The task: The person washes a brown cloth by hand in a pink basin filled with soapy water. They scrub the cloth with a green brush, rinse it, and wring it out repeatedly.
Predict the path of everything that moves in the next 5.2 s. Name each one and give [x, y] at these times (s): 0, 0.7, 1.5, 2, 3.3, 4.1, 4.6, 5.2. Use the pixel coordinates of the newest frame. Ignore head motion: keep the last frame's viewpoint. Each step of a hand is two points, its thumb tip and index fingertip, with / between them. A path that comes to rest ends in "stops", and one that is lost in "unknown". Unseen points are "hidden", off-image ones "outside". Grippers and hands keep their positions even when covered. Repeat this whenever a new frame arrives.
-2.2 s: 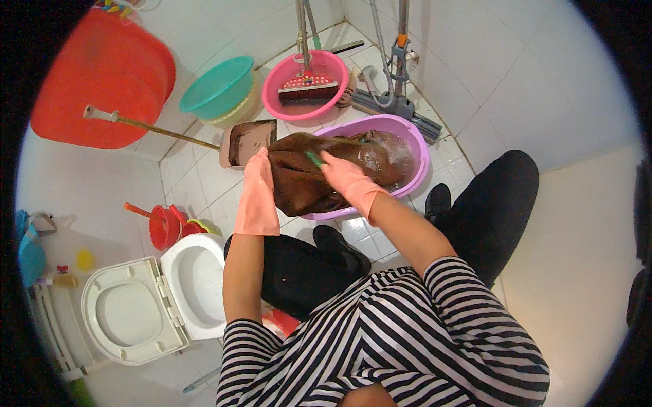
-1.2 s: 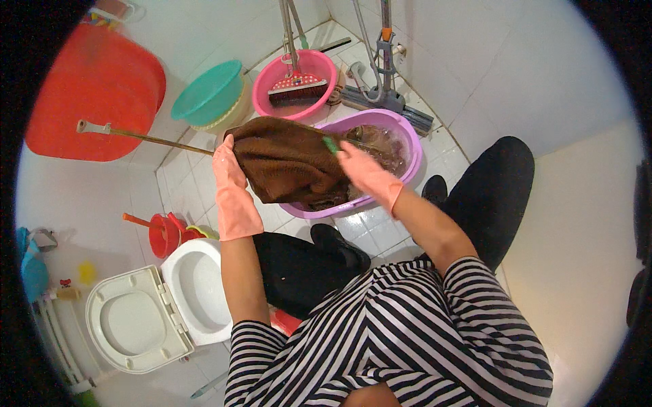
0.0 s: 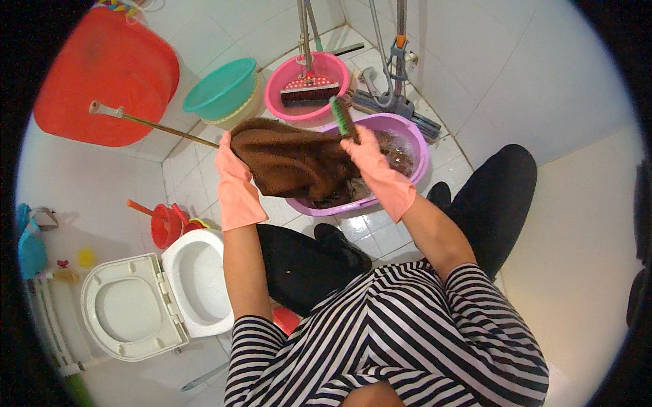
brown cloth: [293, 161] [351, 170] [346, 183] [361, 185] [335, 181] [313, 181] [314, 171] [300, 167]
green scrub brush: [342, 117] [365, 124] [358, 158] hidden [351, 155] [352, 155] [354, 156] [342, 156]
left hand: [227, 133]/[244, 125] [343, 165]/[327, 132] [345, 182]/[332, 158] [345, 179]/[339, 165] [324, 181]/[315, 165] [273, 182]/[269, 169] [271, 138]/[273, 144] [238, 131]/[252, 130]
right hand: [341, 142]/[345, 130] [379, 141]/[376, 127] [373, 168]/[371, 146] [387, 169]/[388, 165] [363, 170]/[364, 153] [366, 166]/[367, 155] [369, 169]/[369, 158] [353, 167]/[355, 157]

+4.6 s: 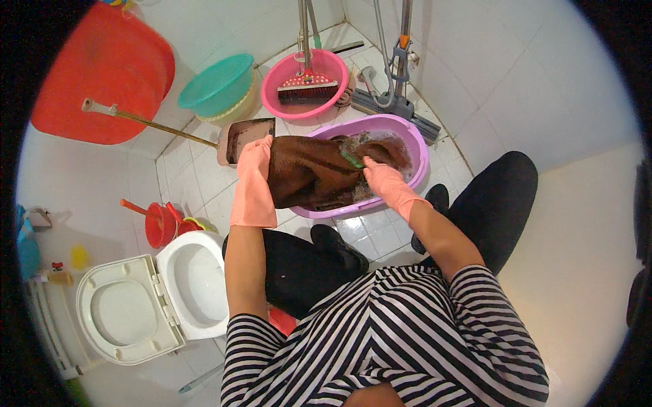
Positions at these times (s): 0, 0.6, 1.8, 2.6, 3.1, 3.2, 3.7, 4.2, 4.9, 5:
brown cloth: [311, 172] [296, 169] [318, 174] [286, 180] [283, 176] [295, 165] [347, 172] [327, 169] [314, 185] [315, 183]
green scrub brush: [351, 158] [338, 157] [310, 134] [309, 167] [326, 173] [346, 149] [393, 100] [375, 158] hidden hidden
left hand: [267, 138]/[268, 144] [233, 132]/[248, 130] [291, 153]/[282, 143] [248, 161]/[249, 149] [248, 153]/[246, 138] [245, 154]/[248, 137] [329, 161]/[325, 149] [357, 188]/[352, 161] [353, 190]/[349, 177] [359, 188]/[355, 172]
right hand: [366, 171]/[366, 159] [350, 169]/[352, 158] [329, 166]/[330, 144] [328, 179]/[326, 167] [341, 182]/[339, 174] [359, 166]/[359, 157] [406, 123]/[404, 113] [382, 167]/[387, 160] [384, 175]/[382, 167] [387, 172]/[386, 164]

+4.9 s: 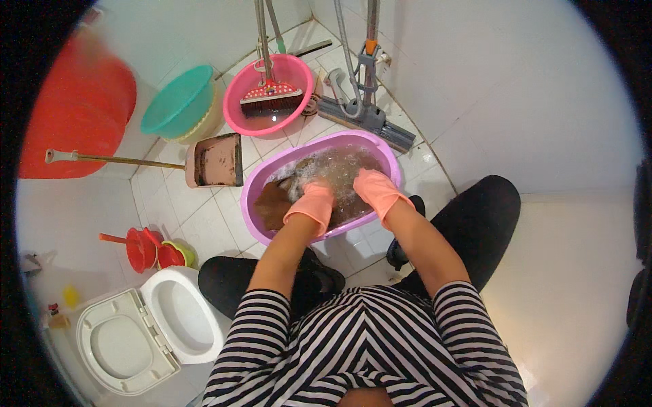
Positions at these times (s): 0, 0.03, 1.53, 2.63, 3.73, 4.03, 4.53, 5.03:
brown cloth: [285, 199] [286, 198] [280, 213] [264, 201] [270, 217] [264, 218] [319, 188] [324, 187]
green scrub brush: hidden hidden [264, 191] [321, 173] [333, 175] [345, 156] [372, 132] [361, 126]
left hand: [326, 202]/[321, 187] [332, 201]/[327, 183] [252, 190]/[246, 185] [231, 168]/[230, 173] [233, 202]/[236, 199] [238, 185]/[248, 183] [318, 157]/[310, 148] [341, 203]/[335, 154]
right hand: [356, 190]/[355, 179] [360, 187]/[360, 176] [287, 205]/[285, 188] [327, 185]/[325, 181] [346, 185]/[347, 176] [360, 165]/[361, 159] [394, 145]/[390, 132] [385, 140]/[379, 124]

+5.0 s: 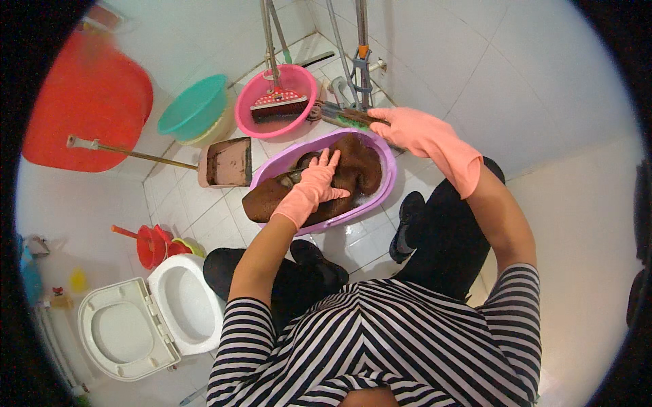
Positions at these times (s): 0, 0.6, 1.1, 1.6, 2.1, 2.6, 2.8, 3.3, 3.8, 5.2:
brown cloth: [331, 181] [307, 202] [304, 188] [332, 193] [314, 193] [334, 200] [336, 188] [317, 189] [328, 207] [348, 186]
green scrub brush: [359, 118] [345, 89] [360, 93] [352, 99] [356, 97] [365, 94] [367, 93] [354, 96] [353, 99] [361, 99]
left hand: [347, 197]/[341, 151] [356, 183]/[357, 175] [360, 196]/[363, 181] [326, 206]/[336, 177] [361, 198]/[366, 186] [361, 189]/[368, 172] [321, 209]/[336, 173] [355, 200]/[361, 183] [348, 187]/[353, 177] [347, 187]/[349, 180]
right hand: [378, 128]/[375, 117] [365, 103]/[363, 87] [380, 103]/[379, 92] [375, 109]/[372, 94] [380, 112]/[378, 101] [382, 105]/[379, 91] [388, 105]/[384, 92] [379, 110]/[375, 89] [375, 109]/[372, 92] [380, 113]/[379, 97]

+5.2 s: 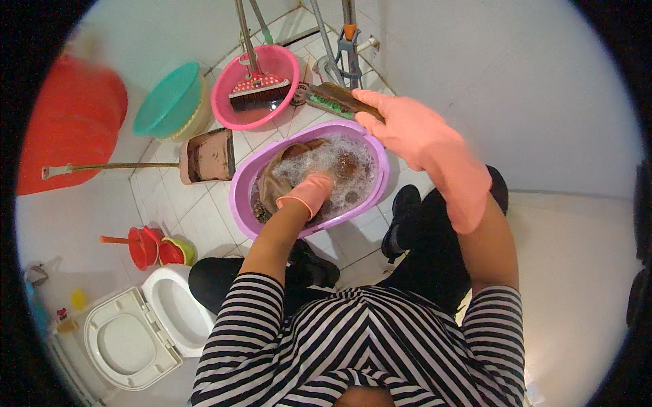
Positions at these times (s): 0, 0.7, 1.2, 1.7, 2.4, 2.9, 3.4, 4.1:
brown cloth: [331, 178] [313, 182] [314, 178] [303, 175] [280, 187] [271, 188] [276, 183] [278, 193]
green scrub brush: [334, 100] [323, 108] [327, 107] [272, 186] [294, 166] [246, 171] [338, 164] [272, 173]
left hand: [330, 180]/[332, 172] [300, 159]/[295, 152] [304, 184]/[295, 169] [255, 166]/[269, 167] [236, 167]/[252, 167] [214, 173]/[230, 174] [210, 171]/[202, 175] [230, 170]/[230, 176]
right hand: [358, 118]/[357, 93] [349, 119]/[345, 95] [356, 120]/[354, 99] [297, 194]/[301, 179] [304, 185]/[306, 172] [270, 190]/[268, 172] [346, 168]/[347, 157] [283, 190]/[281, 177]

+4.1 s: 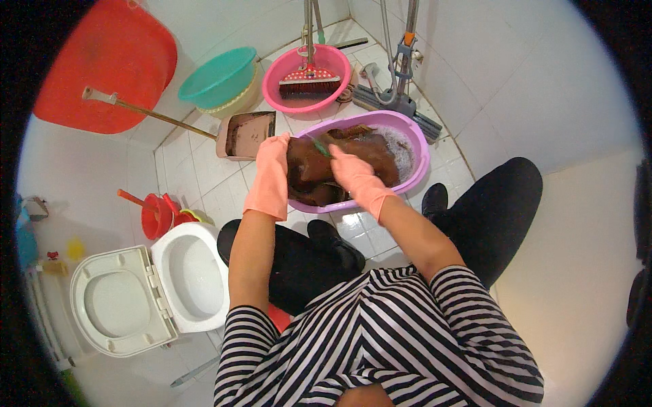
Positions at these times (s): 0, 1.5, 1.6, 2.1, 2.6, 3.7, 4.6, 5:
brown cloth: [324, 166] [357, 136] [354, 148] [359, 158] [360, 170] [345, 171] [318, 166] [326, 173]
green scrub brush: [321, 147] [384, 48] [357, 72] [360, 119] [349, 149] [346, 140] [300, 162] [292, 160]
left hand: [282, 135]/[279, 143] [335, 151]/[335, 148] [334, 157]/[330, 154] [361, 160]/[342, 150] [356, 173]/[336, 162] [322, 165]/[320, 167] [268, 165]/[267, 167] [281, 185]/[274, 176]
right hand: [330, 163]/[328, 153] [365, 89]/[359, 80] [358, 110]/[351, 103] [373, 138]/[370, 128] [365, 160]/[360, 140] [355, 152]/[356, 136] [317, 175]/[313, 164] [389, 159]/[383, 153]

